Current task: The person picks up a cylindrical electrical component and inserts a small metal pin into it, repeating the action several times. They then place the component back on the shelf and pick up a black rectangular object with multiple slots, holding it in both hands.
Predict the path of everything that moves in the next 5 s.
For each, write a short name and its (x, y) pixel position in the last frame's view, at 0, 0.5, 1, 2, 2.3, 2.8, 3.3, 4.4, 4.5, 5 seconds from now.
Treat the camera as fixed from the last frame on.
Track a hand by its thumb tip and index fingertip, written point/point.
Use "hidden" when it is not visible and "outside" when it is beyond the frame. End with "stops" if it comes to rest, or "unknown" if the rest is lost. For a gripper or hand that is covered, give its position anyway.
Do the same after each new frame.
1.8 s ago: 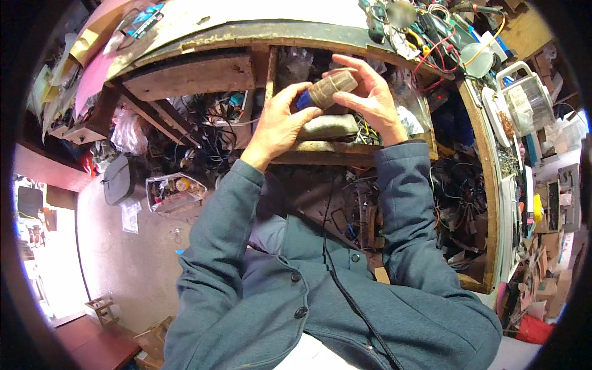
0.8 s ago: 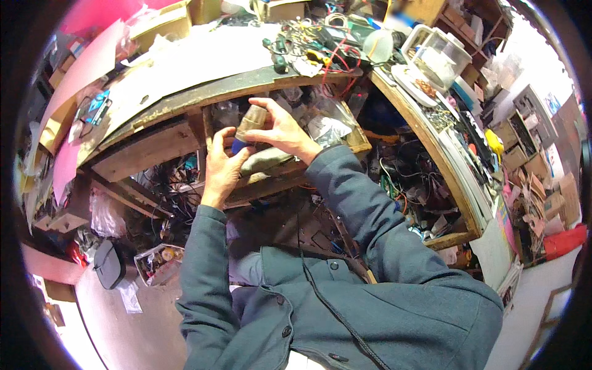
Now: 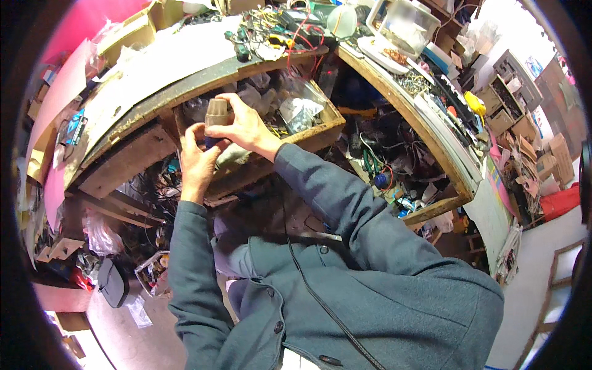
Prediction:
translucent cylindrical container with blue cap: (216, 118) (213, 119) (212, 116) (210, 115) (210, 114) (204, 118) (335, 145) (395, 190) (396, 191) (392, 194)
left hand: (224, 142)/(204, 125) (217, 143)/(203, 125) (215, 139)/(201, 121) (211, 140)/(197, 121) (215, 138)/(199, 121) (211, 138)/(194, 120) (233, 151)/(229, 136) (231, 147)/(229, 141) stops
right hand: (210, 133)/(219, 100) (202, 132)/(227, 101) (202, 133)/(220, 107) (203, 137)/(224, 112) (205, 128)/(216, 118) (200, 139)/(219, 128) (337, 149)/(331, 148) (392, 185)/(393, 192) (386, 189)/(392, 194) (386, 199)/(395, 198)

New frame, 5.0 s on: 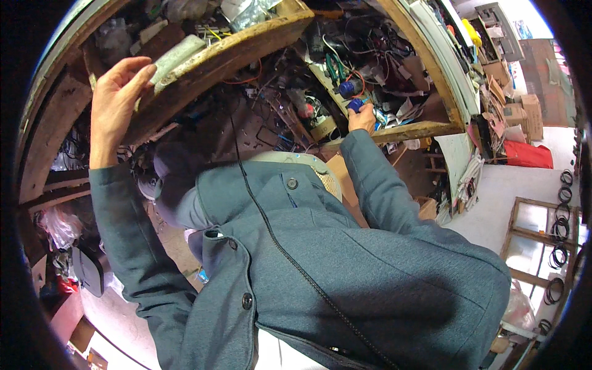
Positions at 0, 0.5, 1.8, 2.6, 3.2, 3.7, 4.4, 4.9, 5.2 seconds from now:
black hinged case of metal bits: hidden hidden hidden hidden (159, 18) (130, 54) (137, 52) (148, 44) (148, 37)
left hand: (150, 69)/(151, 62) (149, 68)/(151, 62) (152, 65)/(153, 60) (153, 66)/(154, 63) (147, 48)/(131, 43) (142, 66)/(111, 44) (151, 68)/(127, 41) (147, 68)/(143, 33) (138, 67)/(119, 33)
right hand: (351, 109)/(363, 109) (354, 109)/(359, 106) (354, 118)/(355, 115) (340, 77)/(342, 69) (192, 14)/outside (153, 61)/(127, 31) (158, 58)/(135, 34) (144, 20)/(141, 27) (150, 16)/(144, 18)

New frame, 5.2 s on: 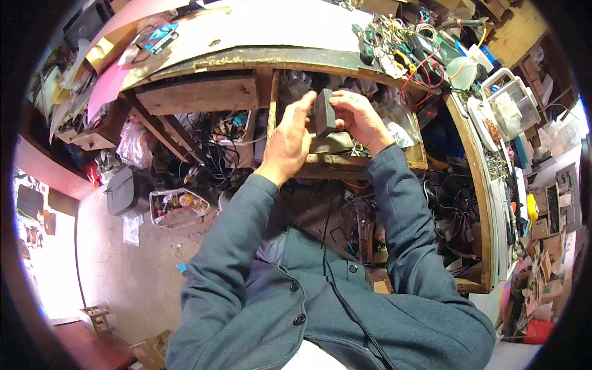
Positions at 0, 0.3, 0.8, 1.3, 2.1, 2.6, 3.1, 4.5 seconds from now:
black hinged case of metal bits: (324, 113) (319, 113) (309, 114) (305, 111) (317, 106) (321, 118) (321, 119) (299, 104)
left hand: (308, 129)/(313, 96) (319, 125)/(300, 101) (316, 129)/(299, 103) (310, 126)/(298, 105) (295, 119)/(304, 102) (301, 117)/(306, 106) (303, 120)/(306, 105) (283, 94)/(299, 100)
right hand: (334, 100)/(328, 96) (325, 106)/(319, 99) (320, 121)/(311, 97) (320, 117)/(313, 94) (346, 93)/(344, 78) (340, 91)/(337, 81) (332, 92)/(338, 94) (320, 110)/(321, 103)

